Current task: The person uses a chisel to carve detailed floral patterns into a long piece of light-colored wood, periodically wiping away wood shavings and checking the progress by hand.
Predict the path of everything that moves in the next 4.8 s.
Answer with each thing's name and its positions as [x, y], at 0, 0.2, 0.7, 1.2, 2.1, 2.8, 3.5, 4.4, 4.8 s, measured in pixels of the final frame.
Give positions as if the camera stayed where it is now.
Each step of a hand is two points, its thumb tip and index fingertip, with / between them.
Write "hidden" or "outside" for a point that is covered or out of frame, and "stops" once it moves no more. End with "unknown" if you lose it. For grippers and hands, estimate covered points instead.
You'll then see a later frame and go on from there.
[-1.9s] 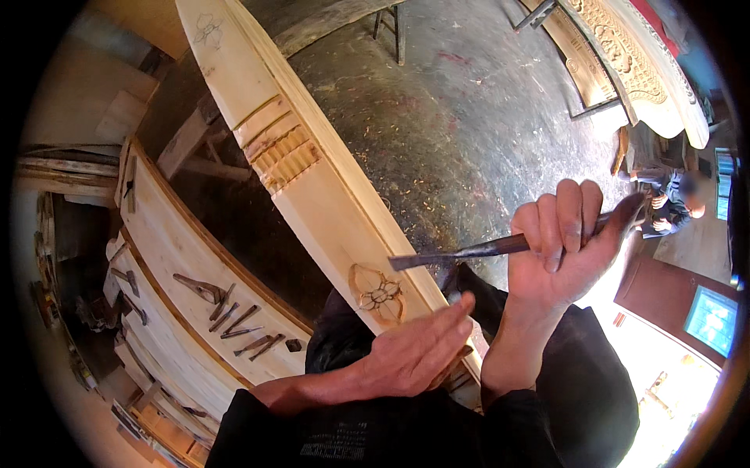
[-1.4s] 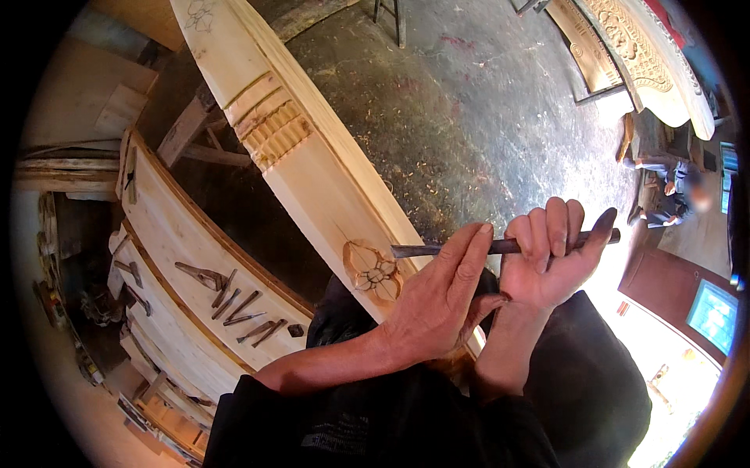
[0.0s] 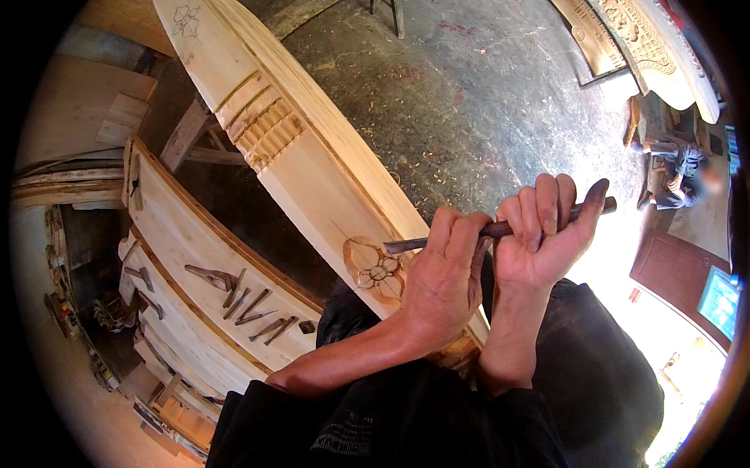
dark-handled narrow carving chisel: [502, 228] [500, 227] [493, 225] [506, 230] [506, 232] [491, 224] [504, 223] [473, 173] [497, 188]
left hand: [480, 241]/[484, 218] [478, 240]/[482, 216] [472, 239]/[476, 215] [487, 251]/[489, 211] [482, 246]/[487, 218] [474, 237]/[477, 213] [480, 246]/[484, 207] [480, 241]/[450, 176] [495, 253]/[463, 185]
right hand: [610, 183]/[566, 225] [605, 179]/[564, 222] [594, 175]/[555, 219] [611, 185]/[571, 227] [613, 185]/[570, 230] [589, 169]/[555, 215] [603, 171]/[568, 215] [551, 76]/[533, 138] [587, 101]/[563, 163]

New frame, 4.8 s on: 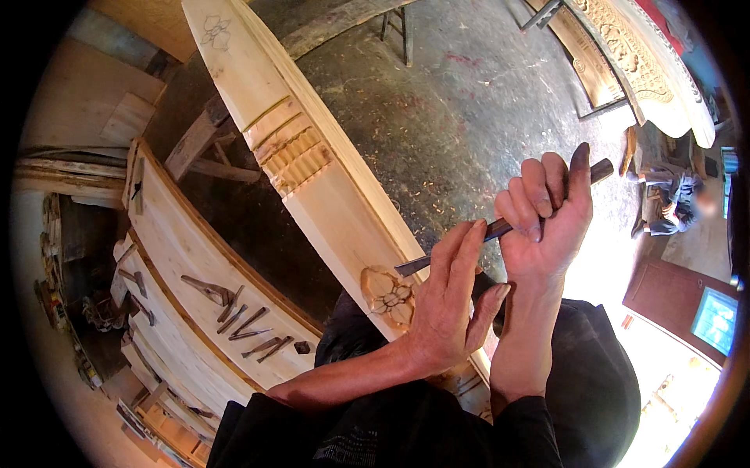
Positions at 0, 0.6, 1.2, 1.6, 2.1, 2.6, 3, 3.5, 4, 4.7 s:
dark-handled narrow carving chisel: [504, 226] [491, 216] [523, 214] [542, 265] [540, 419] [282, 428] [267, 351] [271, 349] [255, 333] [255, 333]
left hand: [498, 284]/[473, 222] [495, 283]/[458, 215] [505, 357]/[530, 338] [500, 361]/[530, 340] [467, 405]/[478, 378] [329, 356]/[343, 361] [272, 337]/[282, 340] [272, 342]/[280, 346] [271, 336]/[277, 339] [273, 367]/[270, 362]
right hand: [588, 146]/[564, 204] [573, 127]/[546, 190] [602, 157]/[585, 190] [619, 235]/[598, 259] [626, 401]/[570, 403] [330, 428]/[327, 407] [344, 369]/[322, 359] [366, 350]/[346, 342] [370, 357]/[355, 349] [369, 367]/[354, 361]

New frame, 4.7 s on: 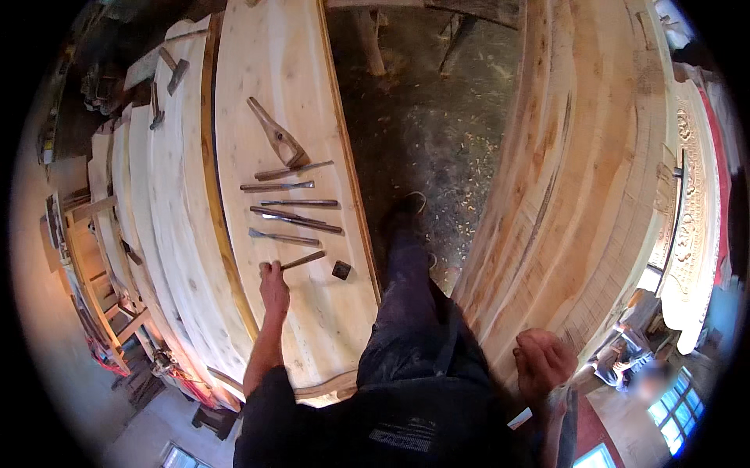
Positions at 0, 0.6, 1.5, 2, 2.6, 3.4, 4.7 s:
wide flat chisel with brown wooden handle: [293, 263] [306, 285] [401, 293] [599, 403] [616, 384] [609, 379] [602, 373]
left hand: [280, 268]/[280, 261] [322, 279]/[319, 275] [396, 259]/[410, 254] [570, 363]/[606, 363] [583, 354]/[606, 355] [588, 354]/[608, 349] [588, 348]/[604, 341]
right hand: [518, 352]/[522, 342] [516, 358]/[521, 343] [534, 380]/[566, 356] [566, 422]/[601, 400] [590, 405]/[595, 385] [592, 391]/[590, 378] [580, 379]/[580, 368]

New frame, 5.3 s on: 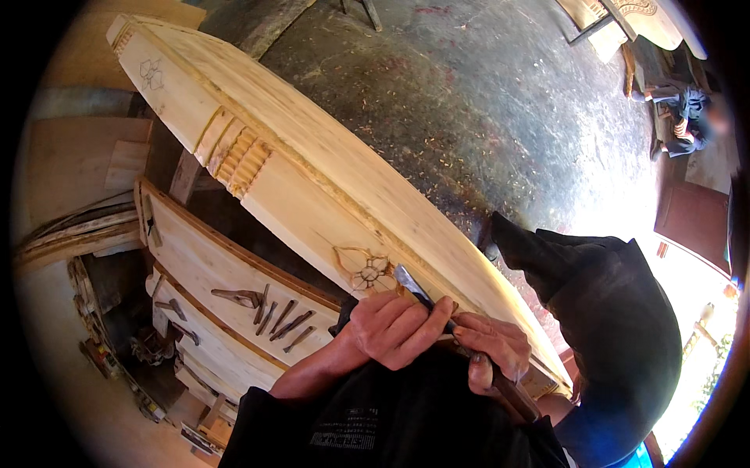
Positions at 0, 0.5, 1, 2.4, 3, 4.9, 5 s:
wide flat chisel with brown wooden handle: [464, 339] [462, 336] [461, 334] [469, 317] [469, 342] [352, 347] [352, 347]
left hand: [434, 318]/[448, 296] [436, 316]/[449, 296] [435, 316]/[446, 297] [431, 306]/[449, 284] [433, 319]/[448, 302] [379, 316]/[357, 310] [379, 315]/[357, 309]
right hand: [470, 349]/[461, 333] [473, 352]/[462, 331] [469, 349]/[458, 331] [486, 330]/[467, 316] [466, 364]/[470, 337] [305, 459]/[331, 400] [305, 461]/[331, 402]

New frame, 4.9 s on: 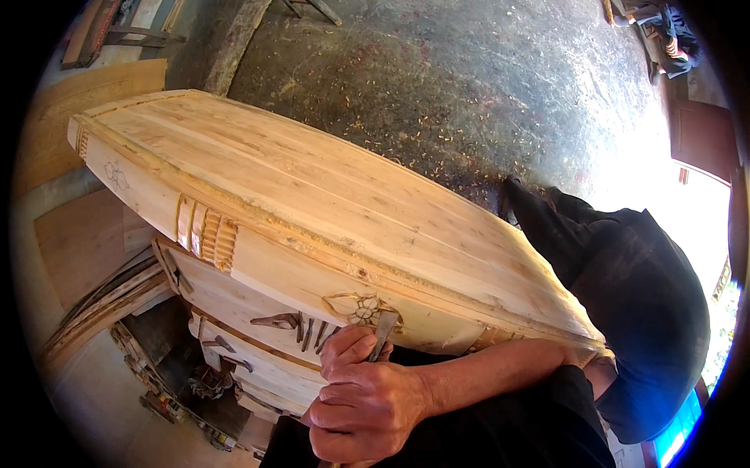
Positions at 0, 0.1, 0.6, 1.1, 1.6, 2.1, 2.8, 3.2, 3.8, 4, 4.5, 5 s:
wide flat chisel with brown wooden handle: [361, 380] [361, 381] [357, 381] [341, 396] [433, 397] [423, 391] [411, 399] [419, 392] [356, 402] [404, 406] [483, 345] [484, 338]
left hand: [390, 338]/[366, 338] [389, 338]/[366, 338] [370, 346]/[357, 338] [366, 355]/[360, 330] [420, 339]/[418, 331] [419, 336]/[413, 326] unknown
right hand: outside/[343, 436] outside/[343, 437] [320, 462]/[320, 419] [319, 443]/[316, 431] [395, 460]/[426, 426] [385, 462]/[416, 422] [381, 461]/[413, 421] [376, 458]/[406, 420] [326, 405]/[340, 390] [355, 423]/[370, 407] [504, 371]/[493, 334] [495, 351]/[494, 332]

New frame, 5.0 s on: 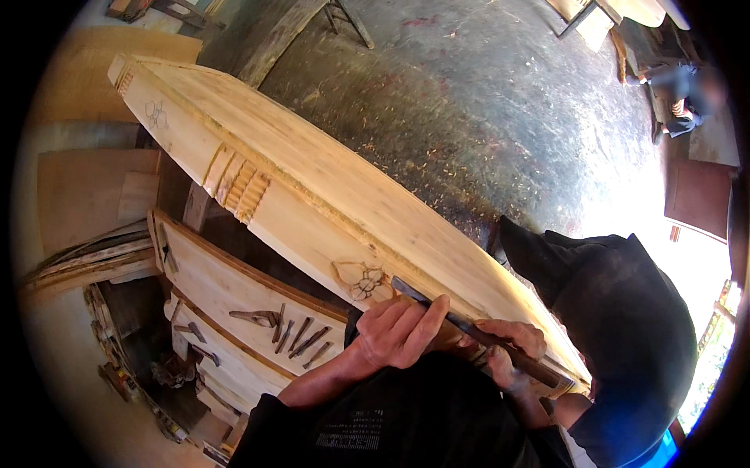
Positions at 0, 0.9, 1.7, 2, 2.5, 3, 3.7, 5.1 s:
wide flat chisel with brown wooden handle: [472, 330] [462, 328] [462, 329] [462, 326] [469, 322] [458, 333] [463, 327] [441, 345]
left hand: [428, 313]/[441, 290] [431, 310]/[435, 285] [444, 316]/[438, 289] [443, 317]/[436, 289] [430, 316]/[438, 289] [443, 320]/[435, 292] [440, 315]/[435, 292] [399, 304]/[403, 297]
right hand: [481, 346]/[481, 328] [478, 341]/[474, 325] [484, 344]/[479, 331] [483, 339]/[477, 324] [493, 337]/[482, 321] [470, 357]/[477, 334] [490, 341]/[472, 325] [443, 362]/[446, 342]

